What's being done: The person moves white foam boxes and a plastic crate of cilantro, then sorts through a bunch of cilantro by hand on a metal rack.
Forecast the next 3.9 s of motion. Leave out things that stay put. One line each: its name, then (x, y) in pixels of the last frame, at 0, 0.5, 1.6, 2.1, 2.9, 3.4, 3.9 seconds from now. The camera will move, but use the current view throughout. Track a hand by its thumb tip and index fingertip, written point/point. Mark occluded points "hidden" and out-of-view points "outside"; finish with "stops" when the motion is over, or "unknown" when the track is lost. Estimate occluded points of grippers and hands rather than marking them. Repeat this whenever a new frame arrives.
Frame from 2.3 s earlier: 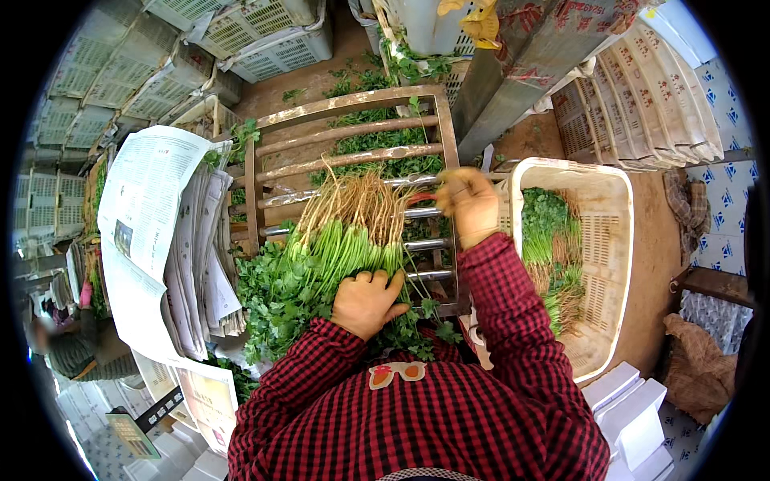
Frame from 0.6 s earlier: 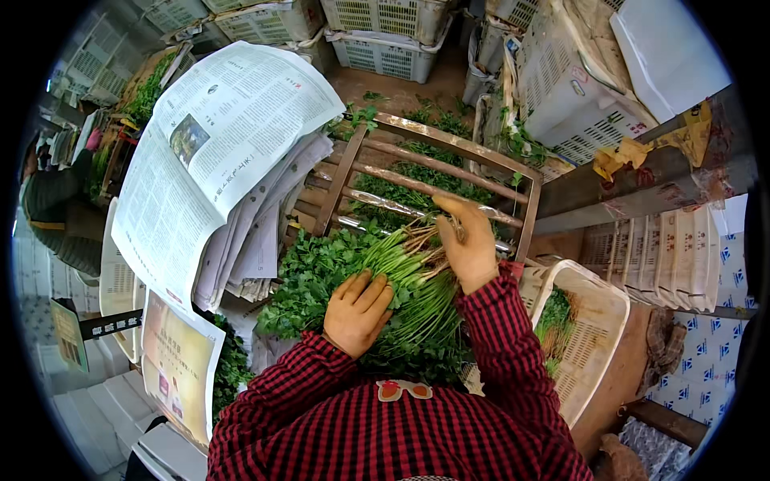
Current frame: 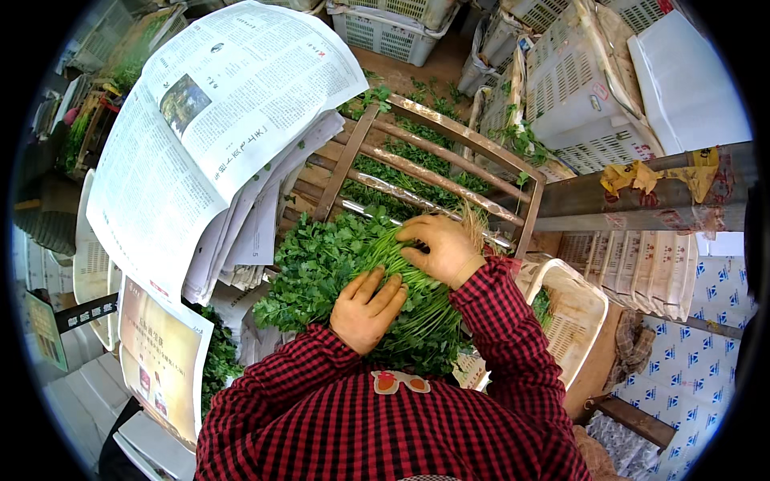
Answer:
loose cilantro sprig: hidden hidden (495, 86) (428, 172) (408, 122) hidden hidden
left hand: (391, 309)/(403, 289) (360, 306)/(362, 290) (364, 306)/(367, 278) (359, 306)/(364, 279) (356, 305)/(376, 286) stops
right hand: (405, 252)/(404, 238) (423, 227)/(425, 221) (501, 116)/(514, 113) (451, 162)/(455, 159) (452, 135)/(456, 121) (392, 260)/(385, 231) (460, 177)/(461, 169)

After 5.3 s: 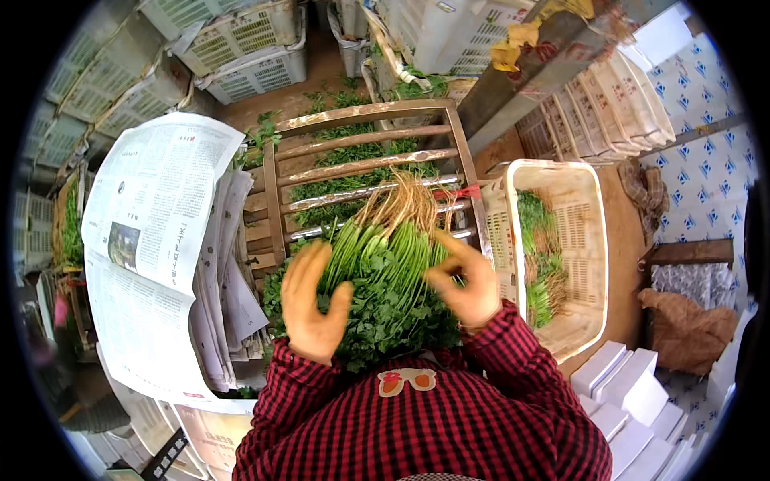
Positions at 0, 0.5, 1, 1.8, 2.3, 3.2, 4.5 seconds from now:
large cilantro bunch with roots: (383, 265) (393, 262) (392, 264) (386, 265) (387, 265) (384, 294) (352, 148)
left hand: (342, 287)/(325, 250) (388, 286)/(342, 227) (389, 241)/(356, 192) (380, 231)/(355, 197) (387, 240)/(366, 205) (402, 288)/(331, 229) (339, 338)/(317, 308)
right hand: (427, 275)/(436, 232) (432, 131)/(450, 107) (416, 227)/(437, 206) (390, 201)/(386, 192) (383, 205)/(375, 161) (363, 250)/(358, 216) (413, 120)/(411, 101)

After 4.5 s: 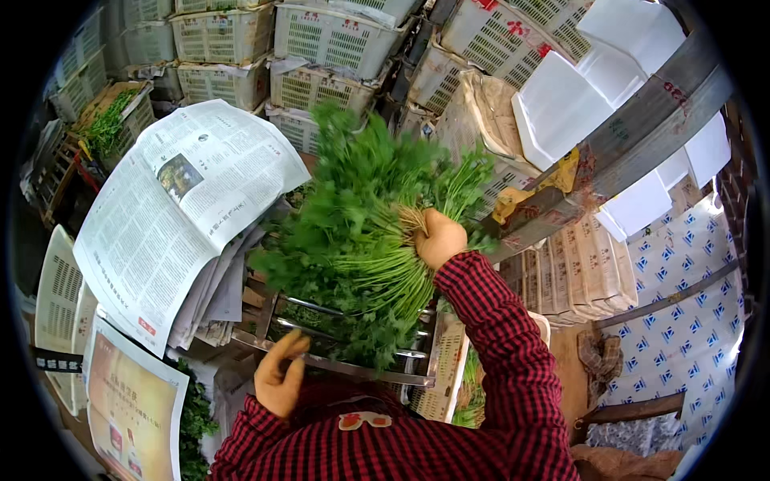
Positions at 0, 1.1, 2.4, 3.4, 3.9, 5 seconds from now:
large cilantro bunch with roots: (373, 234) (345, 379) (343, 313) (336, 313) (328, 315) (340, 313)
left hand: (300, 365)/(294, 333) (393, 368)/(418, 369) (328, 315)/(311, 274) (339, 339)/(287, 289) (340, 340)/(286, 291) (330, 343)/(299, 294)
right hand: (422, 234)/(426, 221) (332, 413)/(331, 387) (357, 320)/(382, 294) (319, 320)/(307, 283) (313, 270)/(311, 262) (373, 231)/(378, 224)

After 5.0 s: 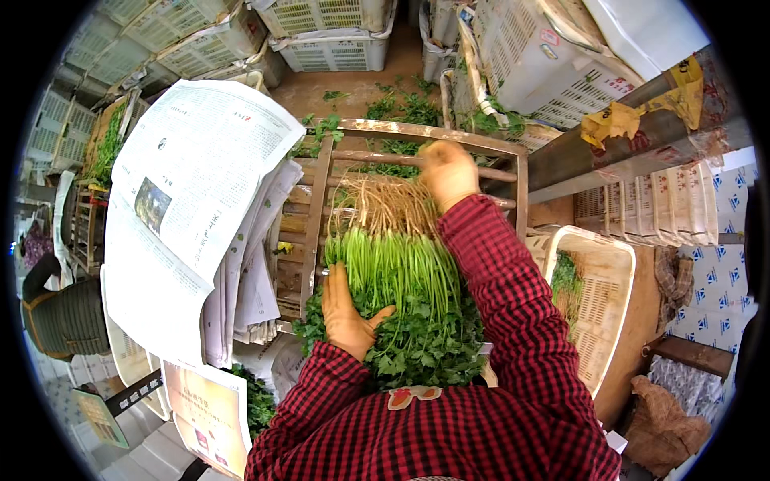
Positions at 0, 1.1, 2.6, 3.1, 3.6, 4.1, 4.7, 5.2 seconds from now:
large cilantro bunch with roots: (395, 274) (405, 267) (396, 280) (391, 281) (398, 276) (385, 275) (387, 274) (412, 259)
left hand: (388, 310)/(340, 264) (439, 293)/(440, 267) (376, 293)/(322, 243) (384, 300)/(319, 247) (387, 296)/(326, 245) (342, 270)/(323, 252) (402, 292)/(342, 248) (424, 271)/(374, 226)
right hand: (419, 160)/(425, 147) (427, 185)/(424, 179) (434, 272)/(447, 233) (407, 202)/(405, 202) (458, 257)/(467, 234) (421, 288)/(445, 235) (404, 290)/(432, 236) (435, 270)/(434, 221)

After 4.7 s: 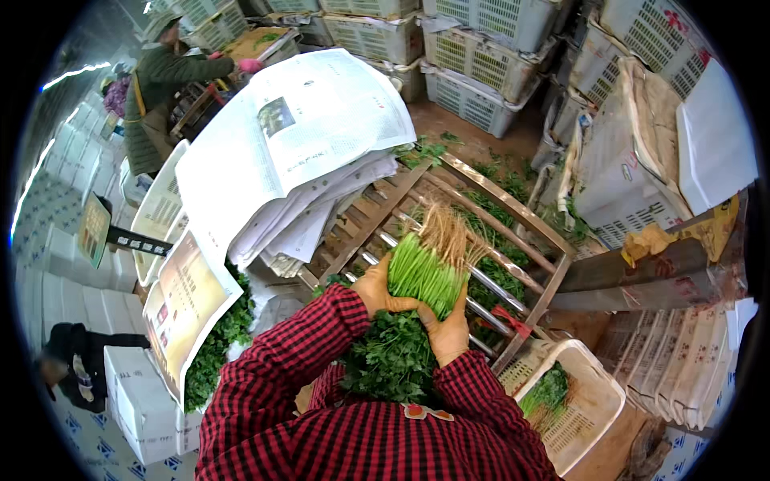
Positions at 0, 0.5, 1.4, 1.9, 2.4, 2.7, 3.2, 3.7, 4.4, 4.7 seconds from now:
large cilantro bunch with roots: (415, 289) (441, 287) (292, 331) (161, 354) (93, 320) (109, 273) (204, 281) (169, 280) (178, 278) (178, 279)
left hand: (417, 310)/(393, 250) (445, 301)/(429, 246) (314, 351)/(305, 274) (197, 367)/(197, 310) (120, 349)/(100, 295) (110, 289)/(103, 237) (194, 275)/(220, 259) (160, 278)/(160, 253) (170, 301)/(174, 289) (171, 326)/(177, 310)
right hand: (420, 305)/(468, 283) (454, 303)/(476, 269) (278, 376)/(291, 329) (159, 408)/(128, 406) (111, 354)/(71, 345) (111, 303)/(130, 259) (176, 338)/(185, 324) (204, 293)/(202, 278) (205, 303)/(194, 286) (201, 322)/(189, 303)

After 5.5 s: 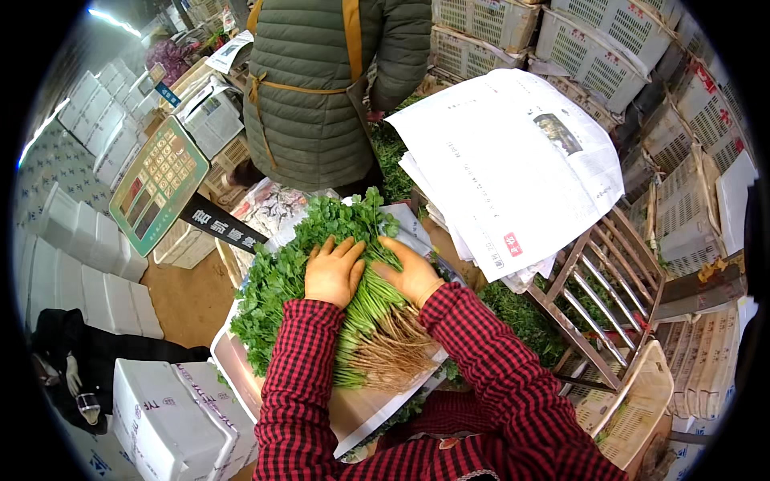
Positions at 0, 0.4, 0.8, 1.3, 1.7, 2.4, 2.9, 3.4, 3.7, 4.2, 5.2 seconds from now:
smaller cilantro bunch with roots: hidden hidden (629, 402) (629, 402) (629, 402) (641, 381) (651, 379) (621, 382) (642, 383) stops
left hand: (361, 262)/(361, 242) (358, 264)/(358, 244) (345, 258)/(349, 242) (526, 307)/(550, 290) (625, 359)/(633, 351) (625, 356)/(627, 350) (623, 409)/(617, 405) (612, 401)/(604, 395) (606, 401)/(592, 395) (609, 394)/(591, 387) (603, 388)/(599, 389)
right hand: (375, 262)/(382, 236) (356, 244)/(361, 228) (395, 306)/(398, 273) (597, 415)/(601, 405) (587, 417)/(592, 420) (581, 410)/(598, 407) (602, 402)/(601, 404) (564, 403)/(577, 405) (598, 398)/(595, 401) (597, 400)/(594, 402) (603, 407)/(604, 402)

